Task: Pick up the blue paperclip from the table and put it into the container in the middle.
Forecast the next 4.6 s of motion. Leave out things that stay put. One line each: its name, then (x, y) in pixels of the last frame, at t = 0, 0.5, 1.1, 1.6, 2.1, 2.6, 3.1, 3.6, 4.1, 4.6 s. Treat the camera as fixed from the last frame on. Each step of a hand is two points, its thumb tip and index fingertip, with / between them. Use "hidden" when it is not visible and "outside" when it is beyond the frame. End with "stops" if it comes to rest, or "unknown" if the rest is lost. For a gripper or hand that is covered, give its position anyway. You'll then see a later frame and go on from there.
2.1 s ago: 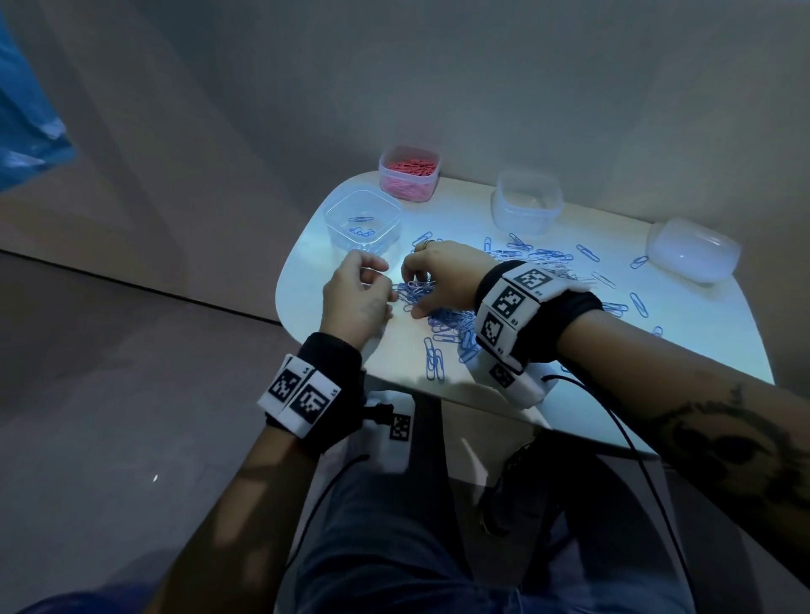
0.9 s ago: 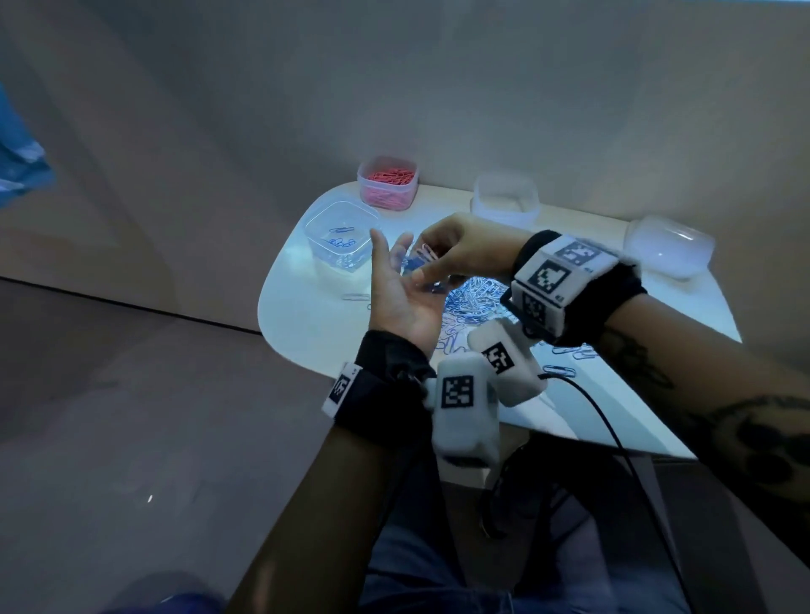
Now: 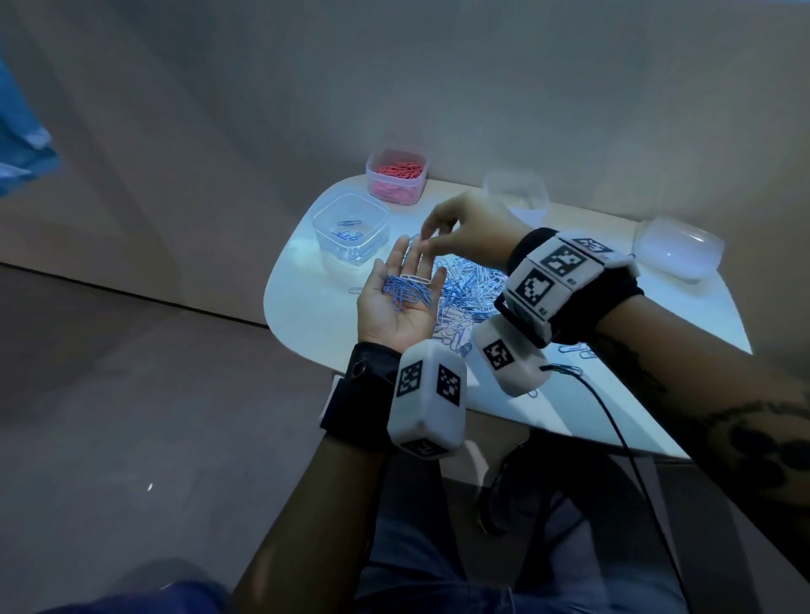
first bunch of blue paperclips: (408, 290) (417, 285) (346, 217) (351, 184) (354, 232) stops
left hand: (386, 259)/(415, 238) (400, 248)/(431, 224) (339, 170)/(341, 167) (355, 154)/(362, 152) (360, 199)/(377, 194) (408, 283)/(394, 244) (441, 319)/(428, 299) (435, 307)/(423, 304) (429, 322)/(424, 311) (425, 311)/(416, 309)
right hand: (425, 241)/(426, 237) (432, 251)/(437, 265) (453, 222)/(462, 230) (457, 220)/(457, 228) (486, 235)/(484, 241) (455, 308)/(440, 276) (457, 309)/(462, 283) (442, 312)/(434, 288) (448, 305)/(443, 306) (434, 311)/(438, 311)

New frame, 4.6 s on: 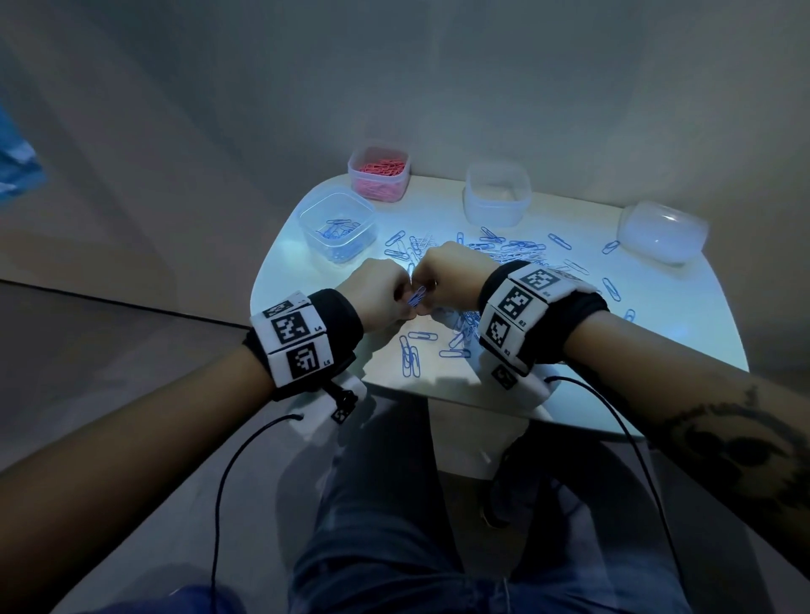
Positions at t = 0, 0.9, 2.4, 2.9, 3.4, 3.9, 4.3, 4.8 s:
second bunch of blue paperclips: (416, 296) (299, 354) (312, 367) (315, 375) (334, 369) (405, 345) (402, 337) (434, 322)
left hand: (411, 307)/(401, 306) (287, 303)/(290, 315) (304, 321)/(314, 312) (299, 335)/(315, 318) (317, 337)/(339, 315) (410, 306)/(426, 296) (402, 300)/(440, 278) (436, 278)/(480, 265)
right hand: (420, 307)/(424, 306) (394, 352)/(420, 356) (423, 331)/(418, 329) (408, 343)/(400, 342) (412, 335)/(408, 330) (544, 260)/(543, 254) (548, 248)/(561, 246) (566, 260)/(580, 251)

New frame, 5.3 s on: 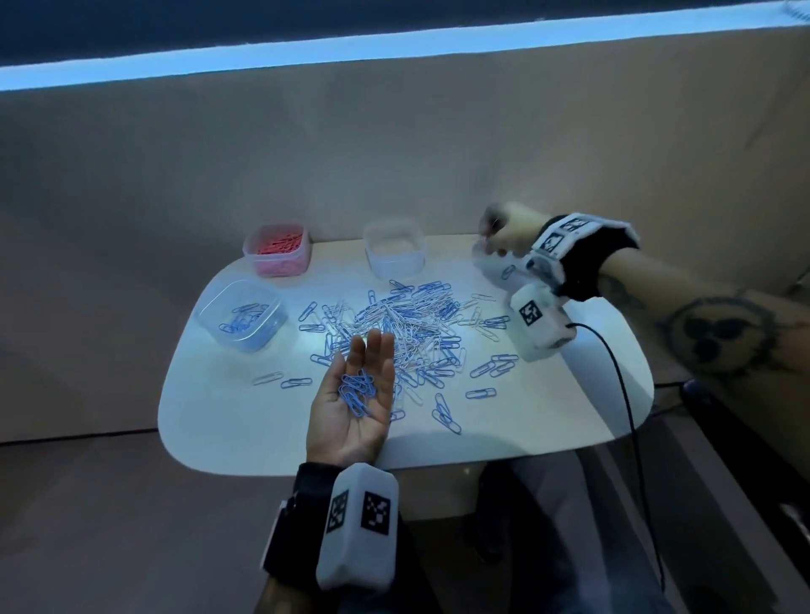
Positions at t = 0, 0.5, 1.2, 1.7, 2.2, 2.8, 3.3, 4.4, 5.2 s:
second bunch of blue paperclips: (357, 391) (354, 389) (359, 391) (398, 386) (413, 377) (393, 377) (404, 381) (438, 373) (409, 378)
left hand: (360, 350)/(391, 332) (360, 352)/(388, 339) (362, 357)/(388, 341) (383, 343)/(411, 331) (390, 341)/(428, 327) (379, 338)/(389, 353) (389, 336)/(397, 360) (422, 338)/(461, 322) (397, 343)/(421, 342)
right hand: (493, 253)/(491, 250) (517, 269)/(511, 268) (546, 325)/(528, 323) (545, 331)/(549, 331) (510, 331)/(523, 335) (528, 329)/(530, 308) (508, 314)/(505, 315) (440, 359)/(456, 359) (493, 374)/(492, 368)

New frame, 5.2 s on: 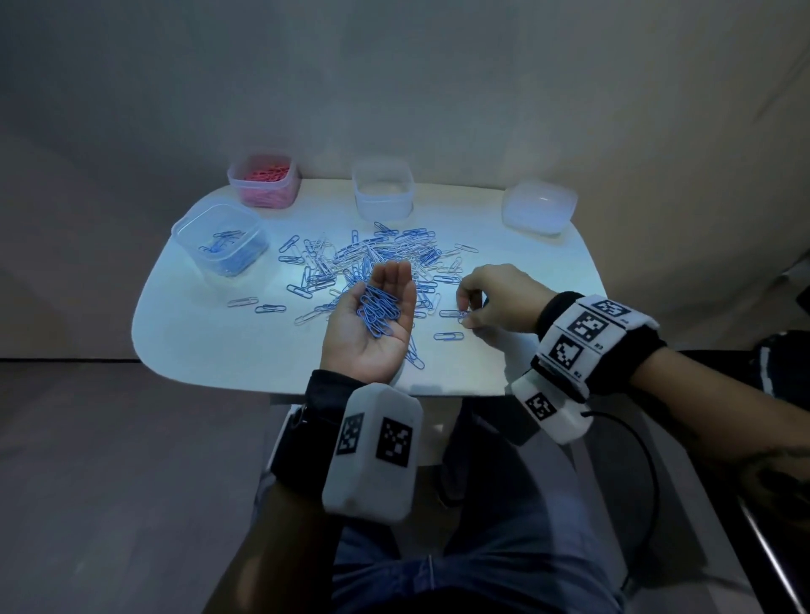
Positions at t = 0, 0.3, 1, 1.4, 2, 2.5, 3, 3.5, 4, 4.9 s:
second bunch of blue paperclips: (377, 309) (383, 315) (411, 323) (400, 323) (353, 324) (373, 328) (330, 321) (313, 330) (357, 330) (333, 318)
left hand: (371, 277)/(390, 271) (374, 283)/(398, 276) (402, 290)/(438, 283) (396, 290)/(418, 284) (363, 284)/(357, 295) (360, 295)/(382, 282) (324, 284)/(346, 265) (308, 294)/(327, 272) (352, 297)/(371, 284) (335, 284)/(342, 279)
right hand: (464, 320)/(464, 314) (469, 313)/(469, 319) (419, 311)/(418, 301) (421, 261)/(430, 259) (452, 330)/(457, 322) (446, 318)/(449, 319) (401, 289)/(409, 280) (412, 339)/(409, 346) (368, 300)/(363, 293) (414, 315)/(420, 308)

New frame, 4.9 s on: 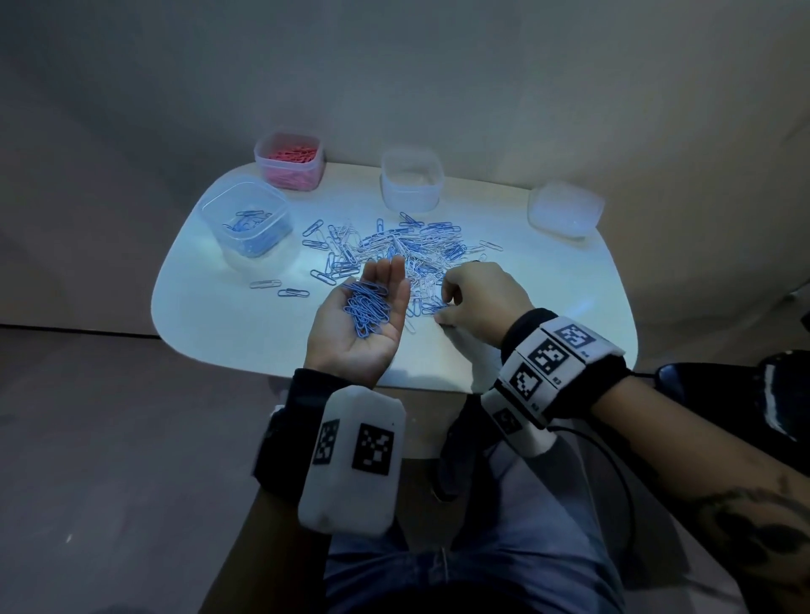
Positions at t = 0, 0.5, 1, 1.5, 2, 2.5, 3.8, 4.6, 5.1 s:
second bunch of blue paperclips: (367, 308) (366, 310) (387, 313) (381, 301) (171, 170) (248, 220) stops
third bunch of blue paperclips: hidden hidden hidden hidden hidden hidden (459, 254) (462, 257) (429, 261)
left hand: (365, 273)/(380, 268) (363, 277)/(381, 271) (382, 283)/(409, 269) (367, 272)/(400, 247) (204, 136)/(189, 159) (268, 192)/(264, 203) (440, 278)/(450, 247) (438, 244)/(456, 240) (413, 204)/(431, 213)
right hand: (438, 309)/(445, 303) (438, 291)/(442, 296) (430, 278)/(432, 285) (421, 241)/(415, 234) (280, 216)/(254, 187) (442, 209)/(432, 199) (462, 265)/(461, 252) (461, 264)/(458, 257) (461, 240)/(468, 238)

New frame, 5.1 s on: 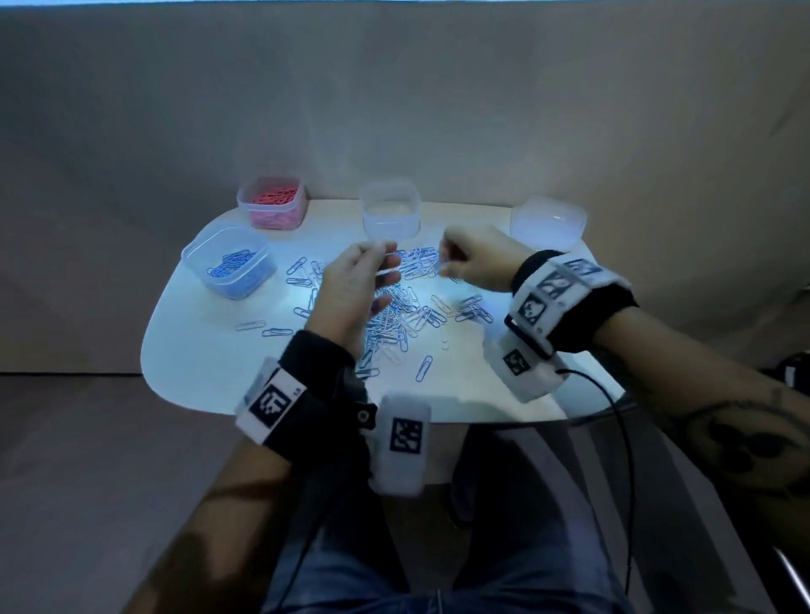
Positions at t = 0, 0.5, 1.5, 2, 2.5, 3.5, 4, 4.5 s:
third bunch of blue paperclips: (409, 291) (363, 302) (330, 330) (323, 326) (327, 325) (310, 334) stops
left hand: (382, 239)/(400, 246) (348, 272)/(383, 250) (310, 304)/(345, 279) (310, 292)/(342, 270) (308, 297)/(341, 273) (296, 282)/(309, 284) (296, 299)/(310, 286) (299, 304)/(311, 291)
right hand: (439, 267)/(445, 265) (446, 199)/(437, 197) (383, 264)/(389, 258) (389, 262)/(397, 262) (345, 288)/(349, 297) (368, 257)/(358, 253) (336, 249)/(339, 249) (301, 269)/(303, 264)

